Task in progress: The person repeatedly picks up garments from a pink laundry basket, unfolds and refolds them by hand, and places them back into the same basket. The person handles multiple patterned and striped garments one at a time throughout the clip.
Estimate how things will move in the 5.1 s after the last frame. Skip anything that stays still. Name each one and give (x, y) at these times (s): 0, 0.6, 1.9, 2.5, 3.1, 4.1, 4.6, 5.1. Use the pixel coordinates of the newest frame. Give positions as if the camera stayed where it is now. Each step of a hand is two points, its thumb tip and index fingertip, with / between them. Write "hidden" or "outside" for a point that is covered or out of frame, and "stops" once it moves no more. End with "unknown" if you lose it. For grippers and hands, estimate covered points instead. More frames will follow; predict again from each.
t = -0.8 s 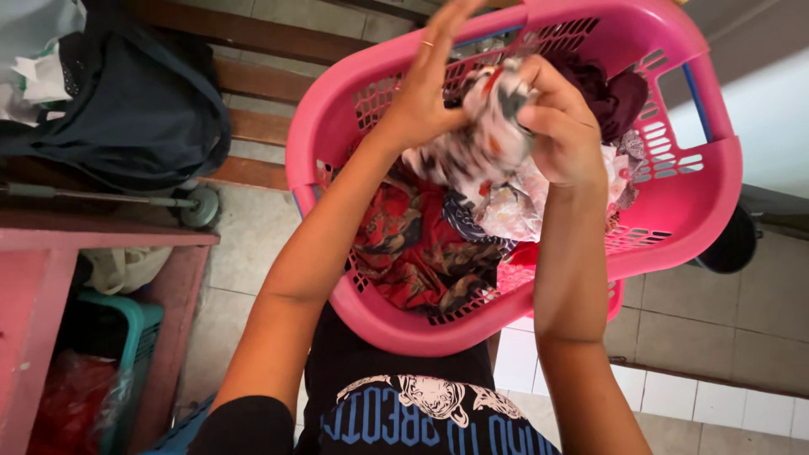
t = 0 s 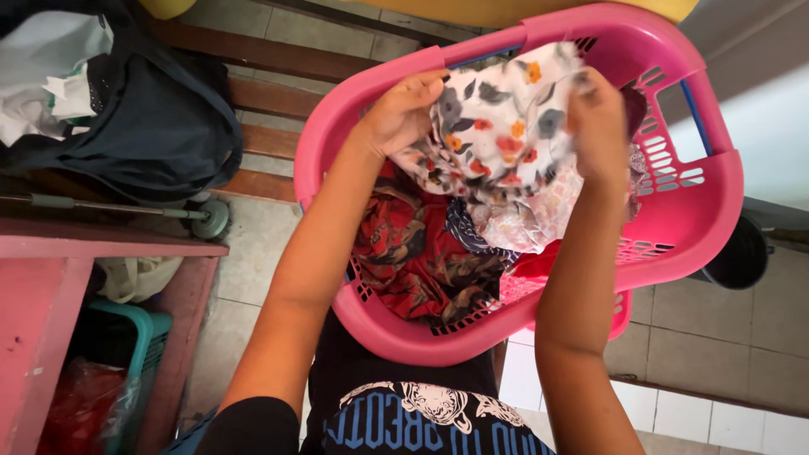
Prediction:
white floral-print garment: (499, 124) (507, 108) (524, 149) (445, 128) (466, 141) (493, 130) (486, 120) (465, 138)
left hand: (440, 86)/(464, 81) (401, 60)/(416, 33) (467, 132)/(477, 99) (429, 102)/(438, 67) (411, 52)/(402, 68) (409, 64)/(397, 39) (475, 108)/(476, 82) (459, 115)/(467, 85)
right hand: (564, 82)/(558, 65) (621, 91)/(629, 69) (600, 71)/(600, 53) (458, 142)/(483, 78) (703, 77)/(706, 81) (597, 91)/(610, 50) (509, 106)/(519, 79) (486, 138)/(504, 92)

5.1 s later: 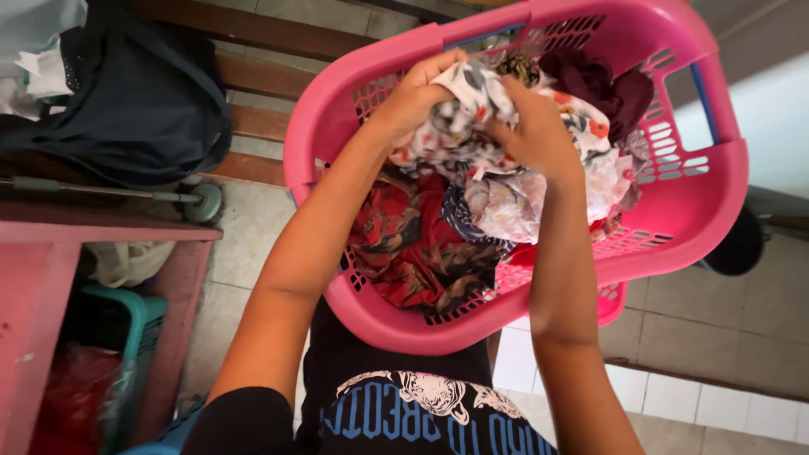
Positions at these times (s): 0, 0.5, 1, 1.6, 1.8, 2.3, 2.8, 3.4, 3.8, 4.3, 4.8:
white floral-print garment: (470, 121) (467, 121) (503, 115) (497, 127) (464, 123) (486, 123) (488, 119) (502, 116) (531, 117) (536, 103) (446, 132)
left hand: (465, 97)/(475, 65) (459, 95)/(474, 69) (466, 96)/(478, 62) (467, 102)/(480, 59) (468, 97)/(475, 55) (460, 103)/(470, 67) (446, 75)/(457, 63) (441, 49)/(414, 12) (491, 107)/(488, 101) (466, 112)/(445, 58) (459, 119)/(457, 50)
right hand: (493, 122)/(513, 74) (489, 131)/(520, 70) (560, 88)/(599, 59) (590, 70)/(609, 67) (466, 137)/(482, 127) (493, 131)/(517, 81) (602, 71)/(632, 57) (665, 82)/(640, 83) (654, 93)/(661, 54) (695, 93)/(683, 77) (500, 110)/(488, 101)

